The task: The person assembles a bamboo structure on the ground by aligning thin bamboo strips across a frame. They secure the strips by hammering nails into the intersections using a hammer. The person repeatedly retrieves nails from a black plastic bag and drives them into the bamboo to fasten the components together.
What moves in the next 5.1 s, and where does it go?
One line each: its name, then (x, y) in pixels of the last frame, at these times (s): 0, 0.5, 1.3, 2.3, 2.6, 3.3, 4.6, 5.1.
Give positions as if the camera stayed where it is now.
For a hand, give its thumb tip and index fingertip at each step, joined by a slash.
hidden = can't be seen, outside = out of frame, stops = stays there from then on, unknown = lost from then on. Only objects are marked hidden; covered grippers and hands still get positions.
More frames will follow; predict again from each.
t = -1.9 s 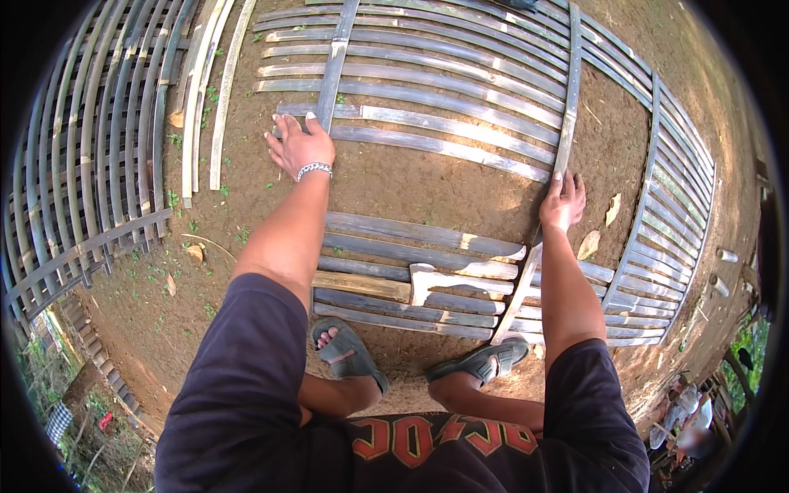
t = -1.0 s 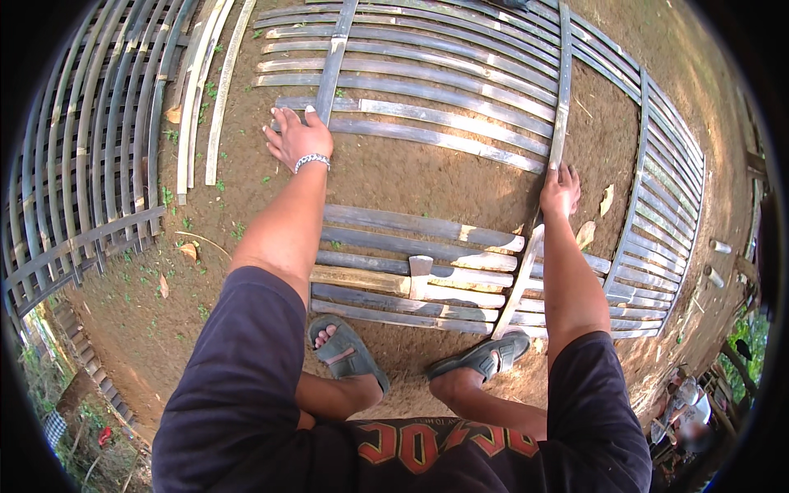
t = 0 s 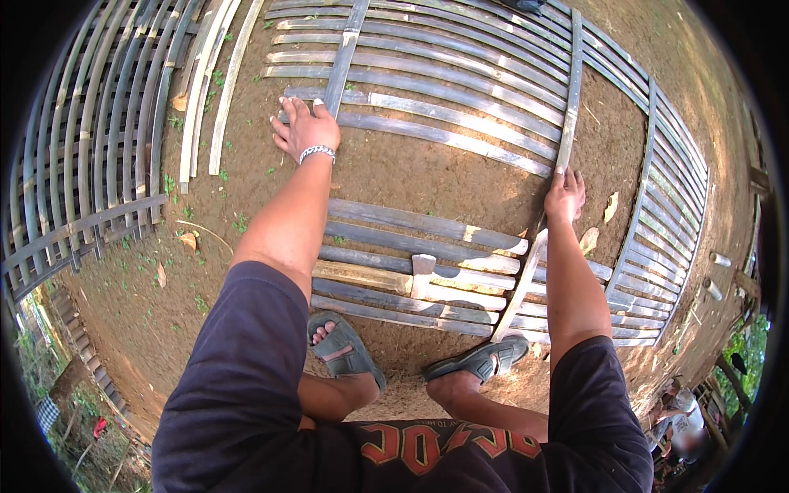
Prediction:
left hand: (317, 104)/(291, 99) (300, 115)/(271, 114) (308, 112)/(283, 108) (308, 108)/(292, 102) (309, 109)/(294, 102) (307, 109)/(292, 102) (293, 113)/(266, 117) (292, 112)/(266, 115)
right hand: (557, 169)/(566, 164) (556, 169)/(564, 164) (553, 171)/(566, 172) (551, 173)/(564, 173) (552, 174)/(565, 173) (550, 173)/(563, 173) (545, 181)/(557, 174) (544, 182)/(556, 175)

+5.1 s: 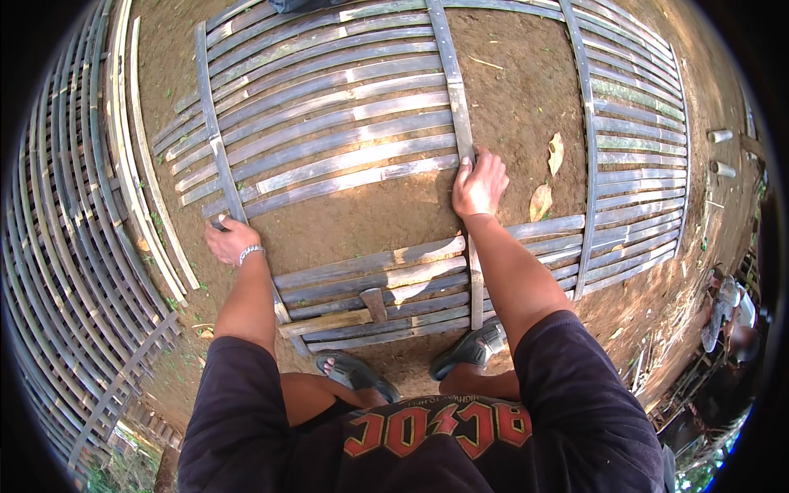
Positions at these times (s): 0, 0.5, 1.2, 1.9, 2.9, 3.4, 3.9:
left hand: (222, 217)/(207, 226) (210, 207)/(192, 215) (210, 204)/(195, 211) (212, 202)/(196, 209) (222, 195)/(204, 202) stops

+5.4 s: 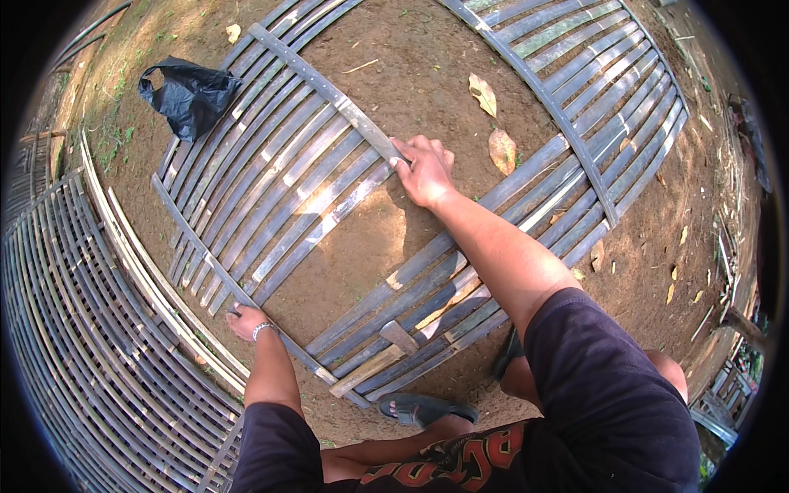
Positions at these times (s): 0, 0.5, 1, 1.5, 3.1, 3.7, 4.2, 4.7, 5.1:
hatchet with wooden handle: (378, 362) (378, 362) (378, 362) (378, 362) (378, 362) (378, 362) (387, 355) (389, 349) (278, 327)
left hand: (234, 303)/(229, 315) (234, 304)/(228, 317) (233, 304)/(228, 318) (233, 305)/(228, 317) (236, 304)/(231, 316) (235, 298)/(228, 312) (390, 361)/(379, 330) (395, 354)/(391, 334) (309, 305)/(300, 272)
right hand: (395, 163)/(393, 143) (395, 165)/(398, 137) (394, 166)/(406, 131) (393, 166)/(403, 135) (395, 164)/(398, 143) (401, 155)/(406, 131) (398, 151)/(399, 133) (470, 189)/(476, 149) (577, 208)/(552, 89)

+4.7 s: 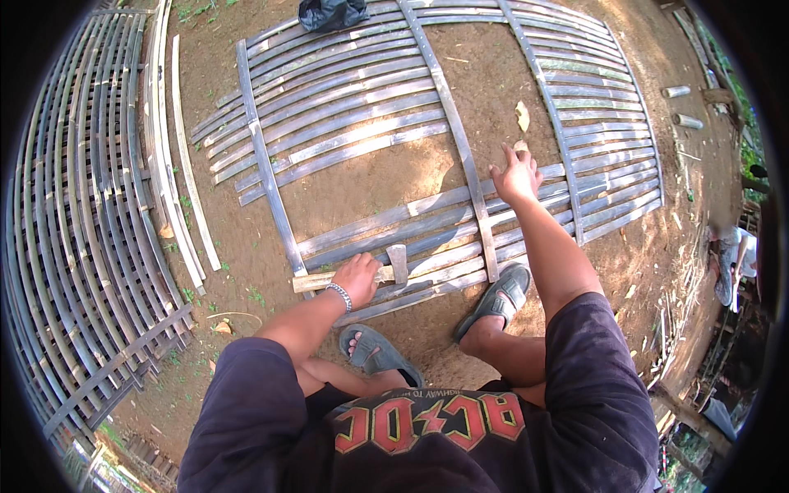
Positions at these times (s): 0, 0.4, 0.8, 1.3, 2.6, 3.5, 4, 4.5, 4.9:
hatchet with wooden handle: (375, 274) (350, 163) (198, 66) (201, 116) (443, 92) (439, 89) (513, 139) (521, 151) (522, 145)
black plastic bag: (333, 12) (333, 12) (333, 12) (333, 12) (333, 12) (331, 66) (329, 79) (325, 84) (318, 85)
left hand: (373, 285)/(377, 265) (376, 165)/(379, 141) (215, 46)/(219, 30) (206, 102)/(206, 88) (357, 58)/(337, 47) (335, 78)/(334, 87) (330, 69)/(323, 74) (316, 69)/(310, 76) (323, 72)/(307, 71)
right hand: (489, 166)/(503, 143) (583, 134)/(581, 93) (666, 181)/(673, 169) (464, 163)/(451, 133) (442, 123)/(454, 113) (443, 120)/(456, 109) (508, 175)/(520, 167) (514, 184)/(527, 180) (515, 176)/(526, 175)

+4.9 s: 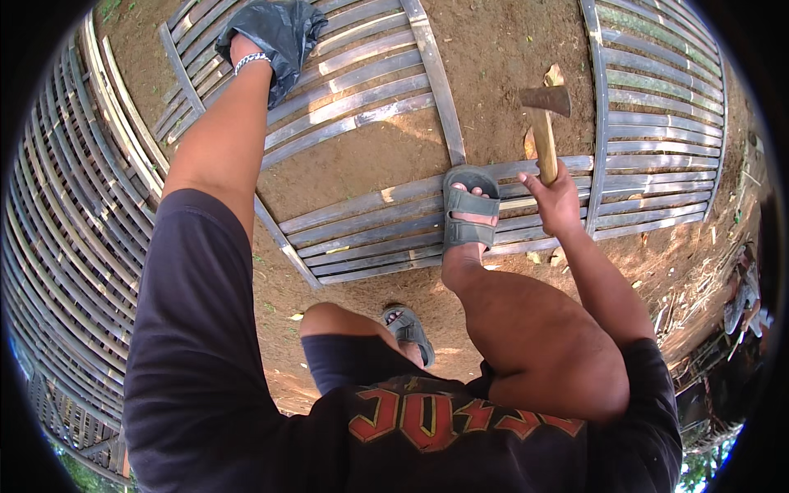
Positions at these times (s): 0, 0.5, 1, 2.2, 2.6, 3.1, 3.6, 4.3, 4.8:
hatchet with wooden handle: (544, 136) (583, 149) (557, 191) (534, 155) (530, 168) (523, 164) (497, 112) (501, 109) (495, 105)
black plastic bag: (276, 37) (259, 42) (267, 53) stops
small metal nail: hidden hidden (267, 130) (486, 184) (447, 77) stops
left hand: (278, 20)/(262, 19) (266, 25)/(252, 17) (257, 118)/(265, 119) (473, 177)/(474, 176) (447, 78)/(443, 76) stops
right hand: (523, 174)/(542, 167) (554, 188)/(571, 187) (534, 229)/(551, 222) (493, 192)/(504, 177) (505, 211)/(516, 202) (508, 207)/(516, 195) (497, 140)/(504, 119) (504, 134)/(509, 110) (507, 136)/(512, 114)

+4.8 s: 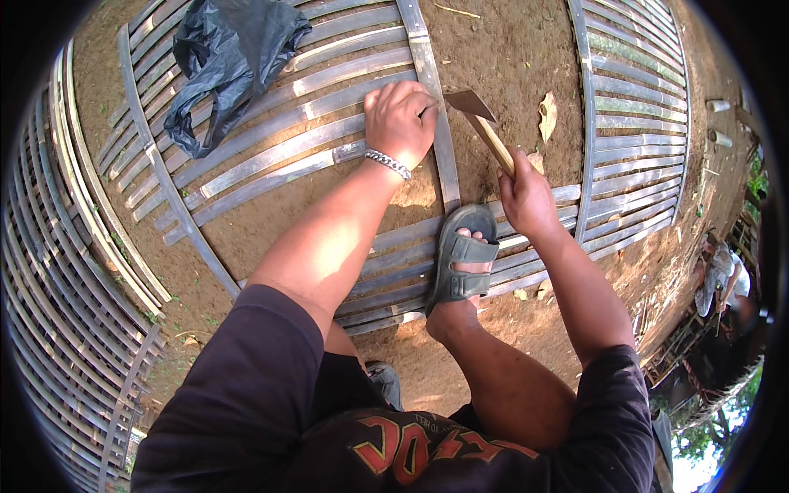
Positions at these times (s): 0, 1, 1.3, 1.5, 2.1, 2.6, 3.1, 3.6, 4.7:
hatchet with wooden handle: (489, 138) (507, 146) (510, 140) (489, 139) (569, 165) (501, 140) (569, 140) (624, 154) (544, 65)
left hand: (433, 107)/(430, 109) (462, 28)/outside (460, 27)/outside (463, 25)/outside (459, 24)/outside (462, 24)/outside (457, 23)/outside stops
right hand: (503, 171)/(508, 147) (505, 186)/(511, 160) (512, 179)/(520, 152) (508, 176)/(515, 150) (516, 171)/(523, 154) (509, 174)/(516, 153) (529, 173)/(539, 160) (539, 162)/(555, 137) (542, 122)/(549, 127)

